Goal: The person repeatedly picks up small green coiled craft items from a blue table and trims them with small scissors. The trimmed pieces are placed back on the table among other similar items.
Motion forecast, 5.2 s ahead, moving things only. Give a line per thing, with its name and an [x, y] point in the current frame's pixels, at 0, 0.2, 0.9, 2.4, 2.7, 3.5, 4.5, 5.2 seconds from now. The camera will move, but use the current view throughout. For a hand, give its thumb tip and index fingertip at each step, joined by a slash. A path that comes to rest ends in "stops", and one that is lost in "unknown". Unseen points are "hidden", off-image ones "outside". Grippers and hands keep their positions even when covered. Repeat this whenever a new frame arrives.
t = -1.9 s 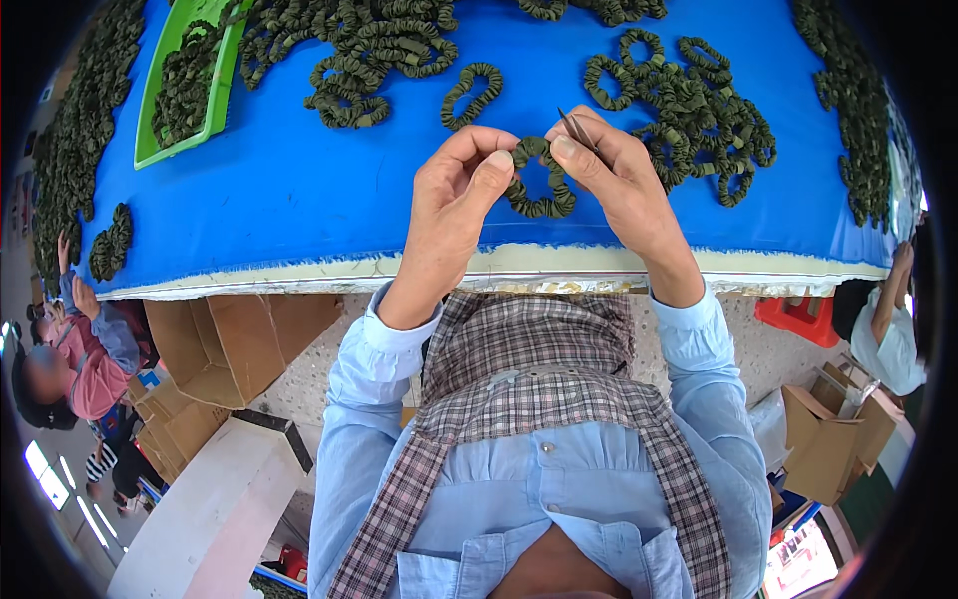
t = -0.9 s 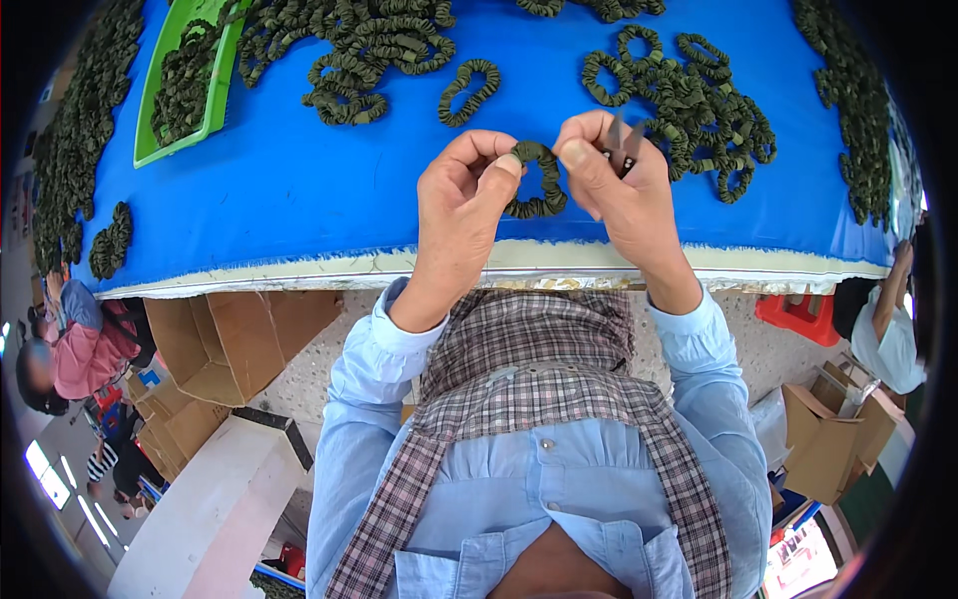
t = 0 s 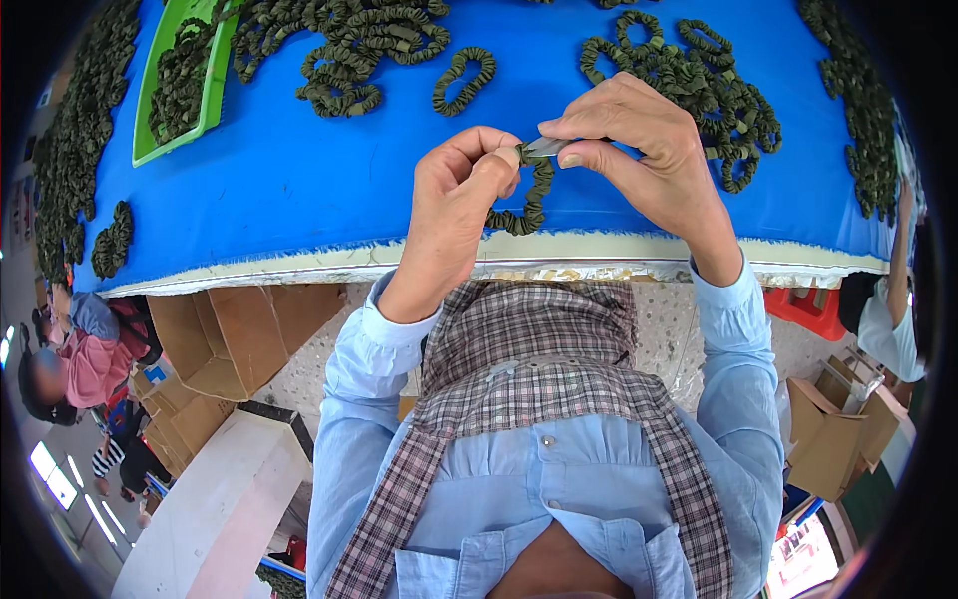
small thread snips with black handles: [551, 147] [552, 149] [630, 121] [542, 129] [543, 130] [557, 137] [587, 122] [562, 150]
dark green scrunchie: [518, 192] [520, 192] [615, 152] hidden hidden hidden hidden hidden
dark green scrunchie: [464, 81] [464, 81] [462, 79] [519, 141] [521, 141] [534, 143] [540, 160] [524, 148]
left hand: [510, 150]/[521, 151] [511, 152]/[522, 153] [439, 84]/[421, 56] [505, 150]/[517, 118] [503, 150]/[512, 117] [514, 145]/[526, 113] [501, 133]/[516, 141] [489, 127]/[497, 132]
right hand: [566, 155]/[557, 133] [568, 154]/[563, 135] [614, 136]/[636, 118] [566, 147]/[563, 111] [568, 145]/[561, 112] [572, 155]/[571, 120] [548, 131]/[548, 136] [551, 164]/[561, 140]

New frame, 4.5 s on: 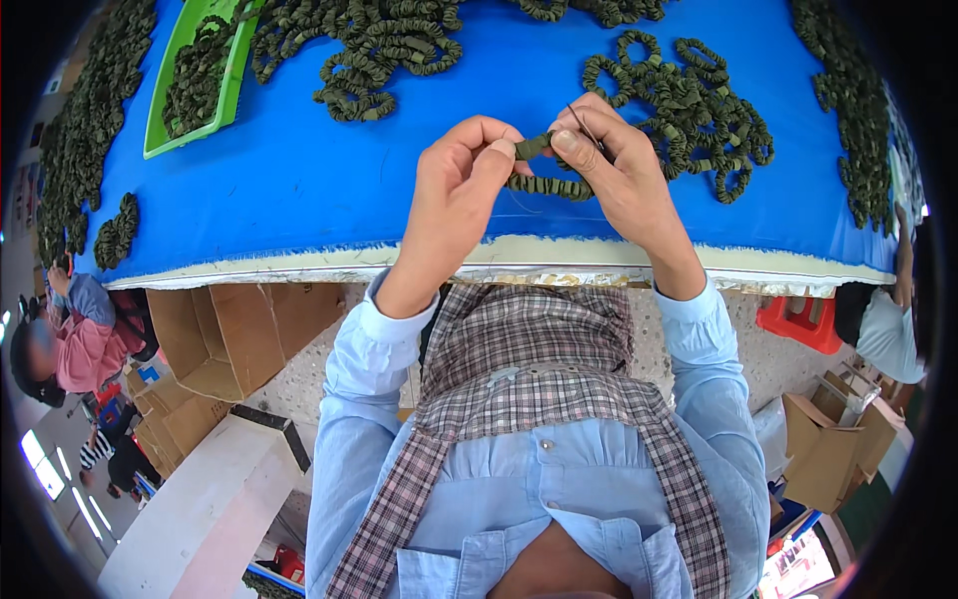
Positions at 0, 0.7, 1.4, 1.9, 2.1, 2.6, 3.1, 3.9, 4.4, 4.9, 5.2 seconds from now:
small thread snips with black handles: [588, 133] [565, 158] [548, 150] [585, 146] [672, 116] [605, 122] [559, 136] [580, 146] [604, 174] [587, 142] [594, 124]
dark green scrunchie: [545, 166] [530, 155] [532, 155] [556, 169] [642, 135] hidden hidden hidden hidden hidden hidden
dark green scrunchie: hidden hidden hidden hidden hidden [459, 102] [491, 143] [511, 153] [491, 132] [512, 132] [517, 132]
dark green scrunchie: hidden hidden hidden hidden hidden [414, 82] [419, 92] [431, 116] stops
small bunch of dark green scrunchies: [355, 87] [355, 87] [355, 87] [355, 87] [355, 87] [373, 90] [376, 104] stops
left hand: [508, 142]/[522, 150] [497, 136]/[504, 141] [504, 153]/[504, 145] [525, 153]/[528, 145] [483, 96]/[482, 78] [458, 130]/[456, 112] [484, 130]/[475, 93] [515, 140]/[510, 129] [459, 125]/[463, 109] [481, 137]/[479, 120] [522, 154]/[487, 118]
right hand: [552, 141]/[552, 146] [554, 170]/[564, 149] [542, 159]/[554, 144] [555, 154]/[563, 132] [658, 125]/[665, 105] [569, 121]/[575, 115] [527, 144]/[531, 139] [536, 150]/[537, 120] [544, 170]/[547, 175] [545, 141]/[549, 151] [552, 126]/[553, 147]

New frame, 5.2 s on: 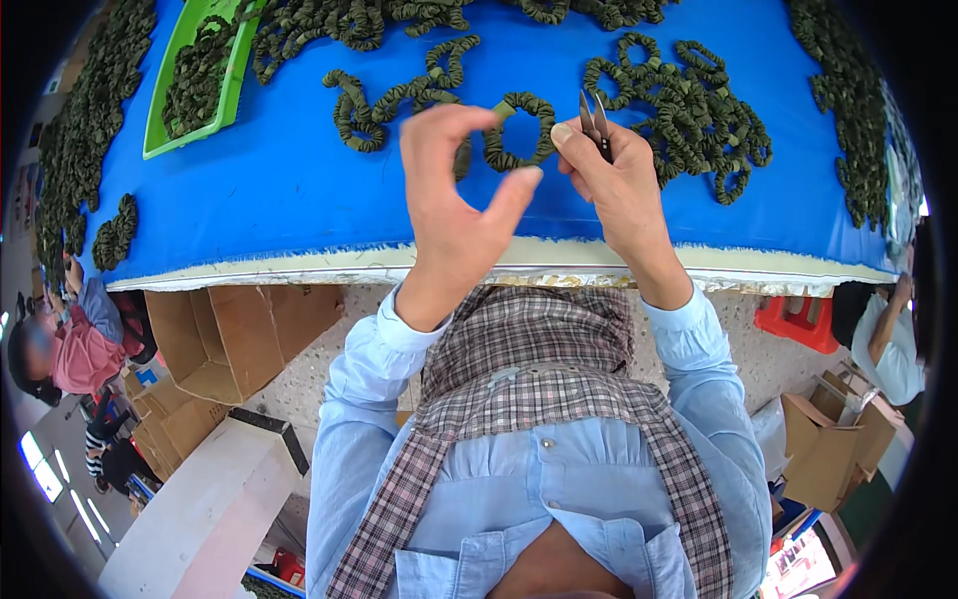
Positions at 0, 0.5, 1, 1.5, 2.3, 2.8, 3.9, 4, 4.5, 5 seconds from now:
small thread snips with black handles: [596, 126] [586, 137] [614, 140] [612, 152] [543, 163] [538, 159] [627, 126] [558, 124] [555, 107] [578, 123]
dark green scrunchie: [519, 133] [527, 165] [570, 160] [565, 180] [530, 176] [535, 172] [615, 164] hidden hidden hidden
dark green scrunchie: [438, 116] [438, 116] [438, 116] [438, 116] [438, 116] [438, 116] [438, 116] [438, 132] [450, 127] [496, 118]
left hand: [525, 155]/[491, 119] [509, 148]/[528, 155] [501, 150]/[505, 133] [546, 176]/[542, 154] [503, 164]/[490, 144] [510, 165]/[497, 145] [477, 156]/[429, 118] [480, 166]/[431, 125] [484, 164]/[465, 132] [504, 164]/[491, 140]
right hand: [555, 127]/[555, 148] [545, 138]/[541, 127] [578, 136]/[579, 124] [577, 157]/[581, 146] [547, 182]/[551, 144] [550, 177]/[553, 140] [583, 119]/[594, 106] [512, 125]/[525, 116] [503, 111]/[516, 125] [530, 118]/[538, 137]

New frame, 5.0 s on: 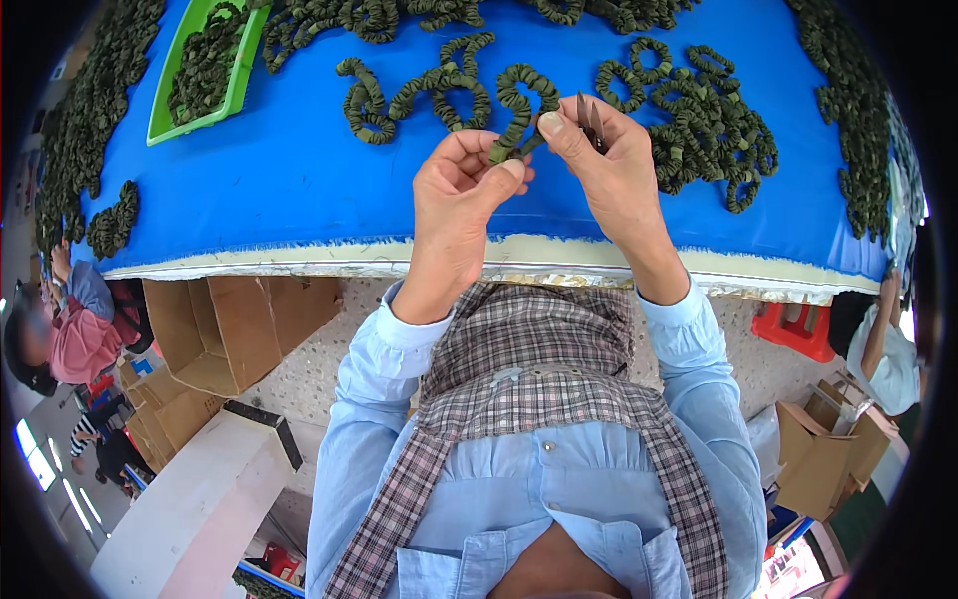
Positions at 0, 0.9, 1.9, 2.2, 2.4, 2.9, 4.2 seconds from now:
small thread snips with black handles: [591, 124] [561, 158] [564, 150] [555, 152] [547, 151] [545, 153] [565, 153]
dark green scrunchie: [522, 112] [523, 99] [523, 102] [531, 104] [534, 108] [531, 110] [528, 168]
left hand: [516, 161]/[504, 138] [513, 157]/[489, 130] [510, 153]/[503, 135] [512, 155]/[505, 137] [517, 158]/[509, 142] [514, 160]/[509, 145] [497, 150]/[499, 139]
right hand: [545, 117]/[551, 136] [554, 170]/[571, 139] [554, 168]/[573, 132] [548, 169]/[566, 130] [547, 166]/[561, 133] [551, 166]/[557, 135] [529, 162]/[536, 145]

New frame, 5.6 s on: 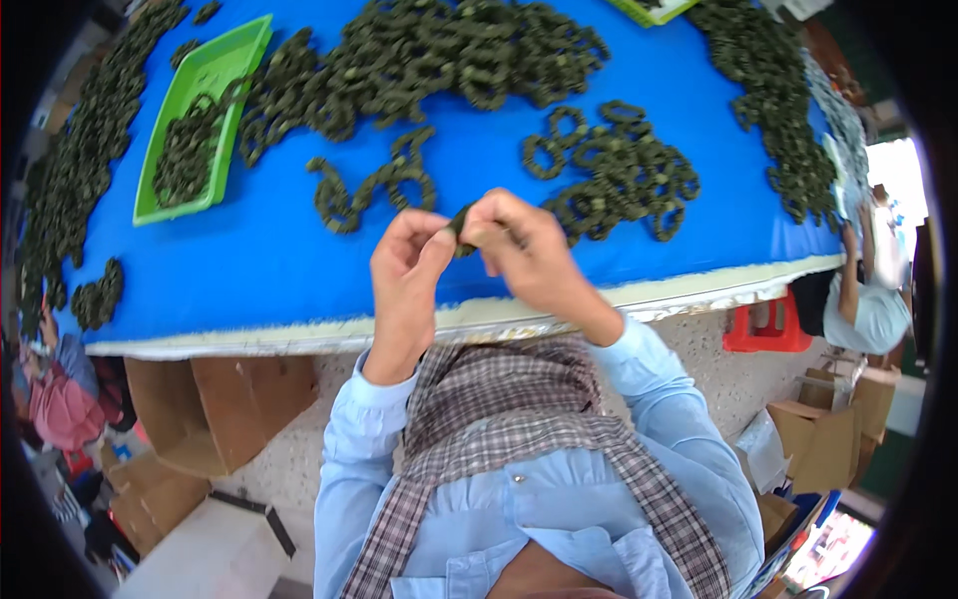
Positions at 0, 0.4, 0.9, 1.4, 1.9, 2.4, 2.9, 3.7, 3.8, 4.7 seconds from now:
small thread snips with black handles: [510, 234] [506, 209] [487, 223] [481, 226] [527, 235] [548, 224] [544, 225] [562, 183] [549, 182] [492, 196]
dark green scrunchie: [464, 231] [467, 224] [472, 228] [477, 232] [473, 215] [469, 209] [474, 216] [564, 221] [558, 222] hidden
dark green scrunchie: [410, 190] [410, 190] [410, 190] [410, 190] [410, 190] [410, 190] [410, 190] [410, 190] [411, 196] [464, 221]
left hand: [447, 232]/[444, 229] [437, 225]/[441, 221] [450, 224]/[458, 217] [454, 227]/[461, 221] [481, 248]/[462, 230] [482, 247]/[459, 234] [455, 230]/[438, 220] [403, 202]/[402, 182] [401, 190]/[408, 167] [443, 216]/[451, 211]
right hand: [470, 229]/[474, 234] [491, 230]/[499, 191] [498, 235]/[497, 201] [496, 236]/[493, 214] [478, 238]/[491, 231] [501, 214]/[505, 232] [503, 272]/[511, 276] [558, 188]/[560, 174] [526, 184]/[532, 165] [482, 218]/[487, 164]

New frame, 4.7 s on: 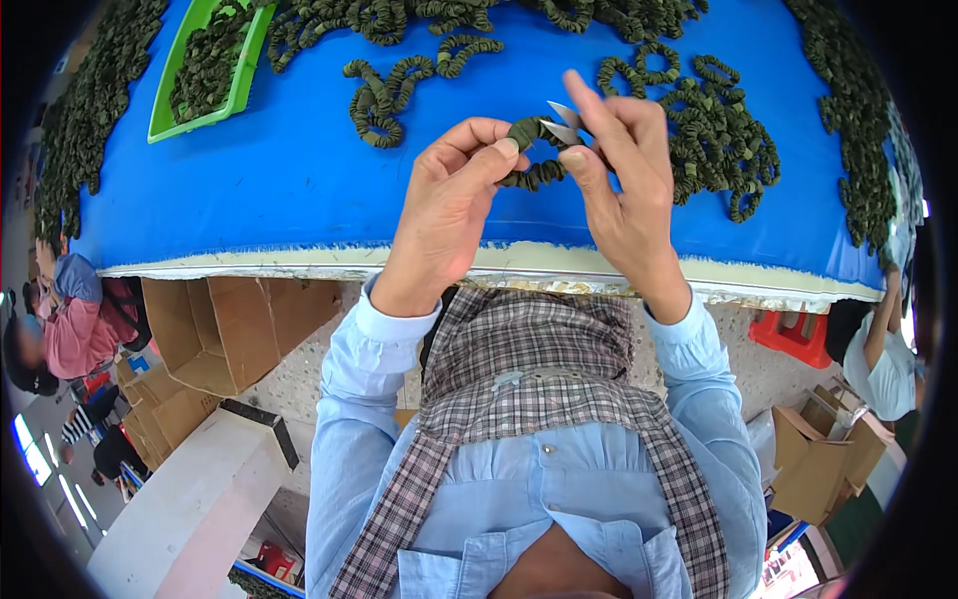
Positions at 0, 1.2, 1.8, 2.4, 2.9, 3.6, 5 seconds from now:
small thread snips with black handles: [572, 129] [616, 156] [592, 215] [568, 169] [564, 171] [573, 168] [665, 137]
dark green scrunchie: [536, 153] [553, 167] [559, 169] [518, 132] [510, 124] [533, 137] [660, 165]
left hand: [508, 142]/[518, 137] [521, 153]/[531, 149] [527, 170]/[517, 174] [519, 166]/[490, 164] [526, 165]/[501, 172] [522, 163]/[494, 161] [456, 77]/[452, 55]
right hand: [555, 152]/[573, 89] [564, 146]/[574, 111] [577, 176]/[576, 165] [564, 187]/[580, 152] [557, 182]/[567, 160] [565, 185]/[585, 157] [662, 139]/[668, 124]

